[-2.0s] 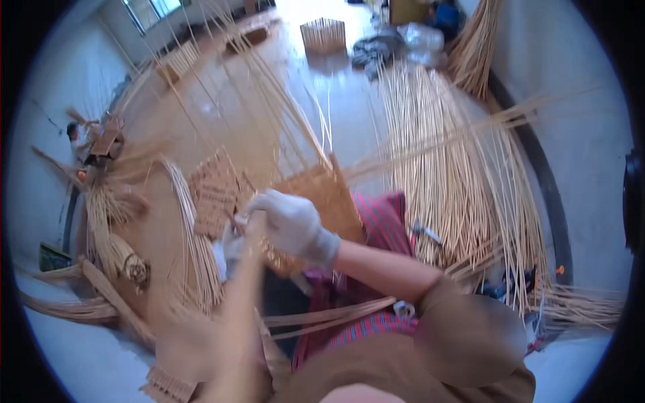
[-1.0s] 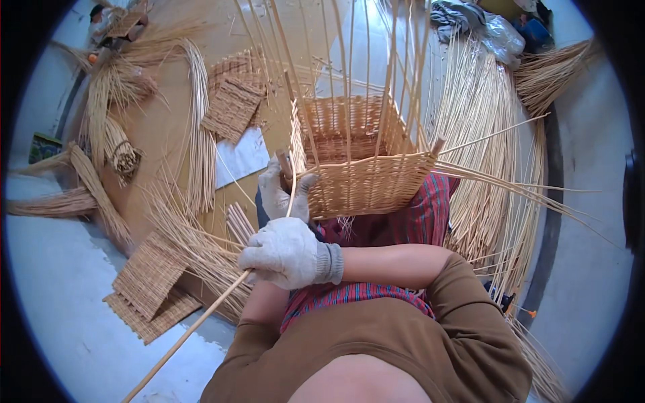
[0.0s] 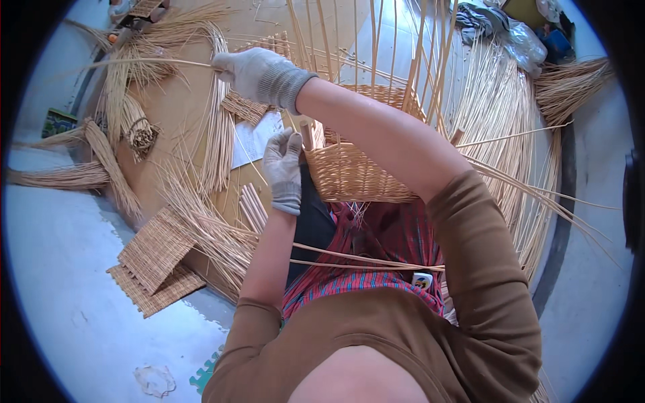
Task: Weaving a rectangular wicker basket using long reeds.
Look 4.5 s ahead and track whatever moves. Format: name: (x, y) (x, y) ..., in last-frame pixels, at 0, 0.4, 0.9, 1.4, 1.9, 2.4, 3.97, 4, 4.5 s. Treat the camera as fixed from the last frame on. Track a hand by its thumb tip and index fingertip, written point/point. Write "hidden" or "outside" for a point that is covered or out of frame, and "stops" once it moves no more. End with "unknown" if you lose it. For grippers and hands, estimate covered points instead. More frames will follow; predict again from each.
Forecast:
rectangular wicker basket: (368, 156) (365, 154) (367, 147) (374, 154) (374, 150) (368, 144) (411, 111) (400, 105) (364, 136)
long weaving reed: (197, 64) (211, 64) (455, 149) (338, 43) (496, 164) (507, 179) hidden hidden hidden
left hand: (294, 137)/(291, 131) (331, 154)/(314, 128) (323, 145)/(312, 124) (345, 130)/(338, 137) (394, 124)/(385, 123) (401, 128)/(390, 133) (483, 195)/(501, 122) (464, 176)/(481, 116) (381, 125)/(372, 104)
right hand: (218, 77)/(216, 68) (243, 74)/(240, 66) (426, 137)/(423, 132) (366, 72)/(369, 31) (468, 144)/(470, 133) (458, 160)/(457, 147) (459, 136)/(439, 121) (444, 130)/(423, 120) (390, 171)/(411, 141)

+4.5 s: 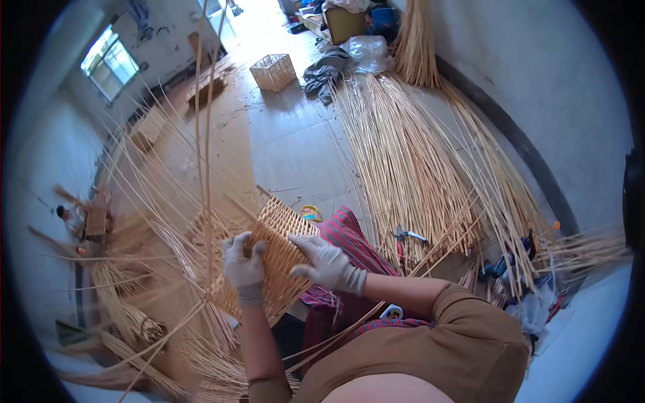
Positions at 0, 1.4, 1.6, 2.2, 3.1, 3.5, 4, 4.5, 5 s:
rectangular wicker basket: (268, 257) (282, 259) (278, 248) (278, 260) (273, 260) (276, 260) (270, 263) (274, 264) (278, 257)
long weaving reed: hidden hidden hidden (288, 264) (339, 209) (287, 206) (319, 215) (324, 207) (253, 281)
left hand: (267, 244)/(253, 237) (244, 257)/(224, 244) (249, 261)/(226, 250) (267, 302)/(267, 296) (288, 240)/(280, 231) (296, 227)/(303, 237) (314, 231)/(281, 212) (323, 230)/(288, 209) (272, 247)/(270, 239)
right hand: (296, 266)/(299, 235) (202, 219)/(202, 214) (283, 305)/(286, 297) (345, 242)/(340, 234) (370, 180)/(368, 179) (288, 160)/(277, 140) (336, 171)/(323, 181) (363, 158)/(339, 170) (292, 218)/(291, 204)

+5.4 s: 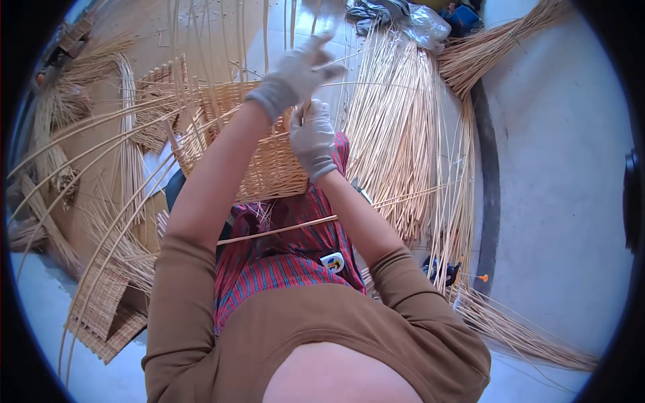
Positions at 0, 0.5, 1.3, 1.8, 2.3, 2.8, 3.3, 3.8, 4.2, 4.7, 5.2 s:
long weaving reed: (307, 81) (254, 142) (265, 140) hidden hidden hidden hidden hidden hidden hidden hidden
long weaving reed: (297, 226) (297, 226) (297, 226) (297, 226) (297, 226) (235, 222) (281, 197) (351, 138) (295, 117) (324, 135) (339, 128)
long weaving reed: (297, 227) (297, 227) (297, 227) (297, 227) (297, 227) (297, 227) (297, 227) (297, 227) (297, 227) (297, 227) (289, 134)
left hand: (330, 65)/(321, 40) (237, 170)/(230, 147) (250, 155)/(250, 145) (245, 157)/(241, 136) (199, 198)/(190, 182) (184, 232)/(178, 222) (246, 205)/(244, 198) (231, 157)/(215, 129) (270, 128)/(264, 141) (266, 132)/(262, 131) (190, 195)/(192, 190)
right hand: (293, 113)/(304, 112) (279, 130)/(284, 114) (276, 140)/(279, 133) (280, 144)/(278, 126) (281, 203)/(272, 188) (297, 218)/(295, 207) (280, 197)/(277, 181) (348, 129)/(348, 129) (320, 94)/(325, 85) (340, 145)/(339, 142) (339, 165)/(341, 155)

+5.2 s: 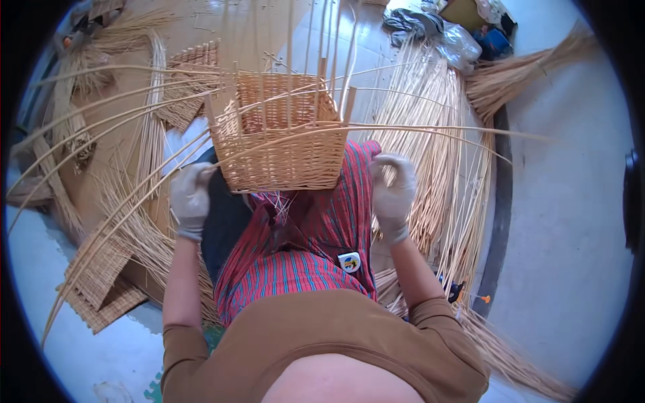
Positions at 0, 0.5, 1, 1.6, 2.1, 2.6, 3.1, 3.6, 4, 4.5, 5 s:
long weaving reed: (322, 131) (391, 139) (399, 140) (406, 119) (419, 101) (345, 95) hidden hidden hidden hidden hidden
long weaving reed: hidden hidden hidden hidden hidden hidden hidden hidden (409, 209) (396, 206) (218, 113)
left hand: (218, 174)/(221, 170) (247, 150)/(229, 116) (277, 126)/(272, 122) (288, 117)/(280, 134) (326, 113)/(321, 118) (330, 131)/(320, 113) (300, 124)/(290, 118) (293, 127)/(285, 117) (297, 127)/(287, 105) (321, 250)/(322, 246) (184, 255)/(196, 253)
right hand: (372, 167)/(375, 158) (381, 137)/(383, 136) (364, 134)/(369, 135) (377, 118)/(376, 110) (385, 104)/(398, 99) (353, 127)/(354, 112) (352, 186)/(359, 174) (396, 242)/(396, 246) (390, 229)/(389, 233) (296, 270)/(286, 272) (178, 242)/(182, 231)

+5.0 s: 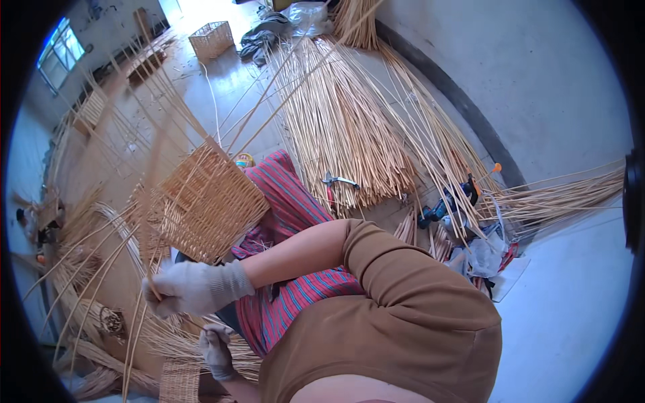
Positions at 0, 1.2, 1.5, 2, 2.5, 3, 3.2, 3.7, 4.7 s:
long weaving reed: (148, 222) (209, 202) (211, 202) (201, 167) (246, 131) (255, 116) (195, 153) (255, 117) (160, 303)
left hand: (207, 332)/(219, 326) (172, 246)/(167, 244) (182, 249)/(174, 246) (193, 209)/(200, 216) (196, 203)/(199, 215) (213, 179)/(217, 184) (208, 177)/(216, 187) (212, 162)/(199, 173) (133, 241)/(158, 217)
right hand: (164, 308)/(163, 301) (241, 165)/(243, 160) (243, 162)/(243, 158) (185, 157)/(179, 149) (239, 152)/(233, 153) (236, 142)/(238, 127) (170, 135)/(158, 113) (241, 127)/(233, 136) (203, 232)/(212, 231)

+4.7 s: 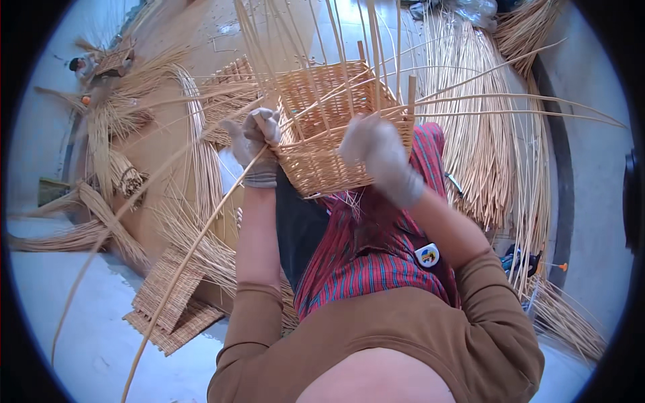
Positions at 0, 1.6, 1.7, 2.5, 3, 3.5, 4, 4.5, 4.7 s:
left hand: (218, 124)/(268, 112) (299, 135)/(290, 125) (298, 135)/(290, 124) (297, 140)/(287, 134) (304, 118)/(296, 109) (331, 113)/(329, 128) (372, 95)/(360, 92) (386, 128)/(387, 87) (383, 130)/(392, 90)
right hand: (332, 164)/(339, 168) (316, 141)/(315, 127) (316, 143)/(312, 128) (394, 108)/(387, 104) (396, 105)/(396, 104) (395, 65)/(404, 42) (381, 38)/(372, 17) (449, 64)/(445, 62) (457, 71)/(454, 63)

